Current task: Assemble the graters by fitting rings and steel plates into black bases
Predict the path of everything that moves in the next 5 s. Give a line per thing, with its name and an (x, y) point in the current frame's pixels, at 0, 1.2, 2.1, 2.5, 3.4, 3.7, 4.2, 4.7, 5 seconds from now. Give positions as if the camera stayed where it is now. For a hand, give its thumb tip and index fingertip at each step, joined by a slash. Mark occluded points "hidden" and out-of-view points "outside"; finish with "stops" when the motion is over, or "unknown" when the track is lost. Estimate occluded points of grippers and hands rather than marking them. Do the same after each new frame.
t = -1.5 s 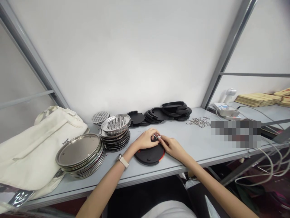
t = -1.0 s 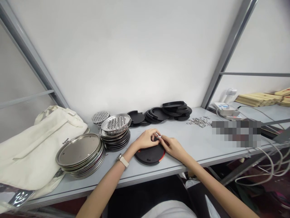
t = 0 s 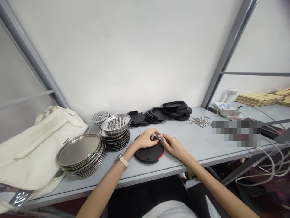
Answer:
left hand: (157, 141)/(160, 136) (156, 139)/(160, 136) (153, 136)/(158, 138) (154, 137)/(157, 139) (157, 140)/(160, 136) stops
right hand: (162, 139)/(165, 144) (159, 140)/(159, 144) stops

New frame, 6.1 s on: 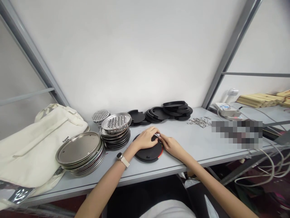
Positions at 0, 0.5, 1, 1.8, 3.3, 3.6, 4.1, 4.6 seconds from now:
left hand: (157, 138)/(161, 135) (157, 138)/(160, 135) (156, 138)/(160, 135) (156, 138)/(160, 134) (156, 141)/(155, 139) (156, 141)/(158, 132) (158, 140)/(158, 137) (157, 140)/(159, 137)
right hand: (160, 138)/(157, 139) (160, 138)/(158, 141) (160, 139)/(161, 144) (159, 138)/(157, 139) (161, 139)/(161, 144) stops

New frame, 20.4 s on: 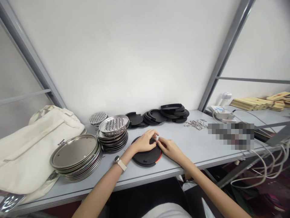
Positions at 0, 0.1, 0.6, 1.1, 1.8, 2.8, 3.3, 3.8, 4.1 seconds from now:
left hand: (155, 143)/(159, 136) (155, 142)/(159, 137) (154, 140)/(153, 138) (155, 143)/(153, 139) (155, 144)/(156, 140) (155, 144)/(156, 140) stops

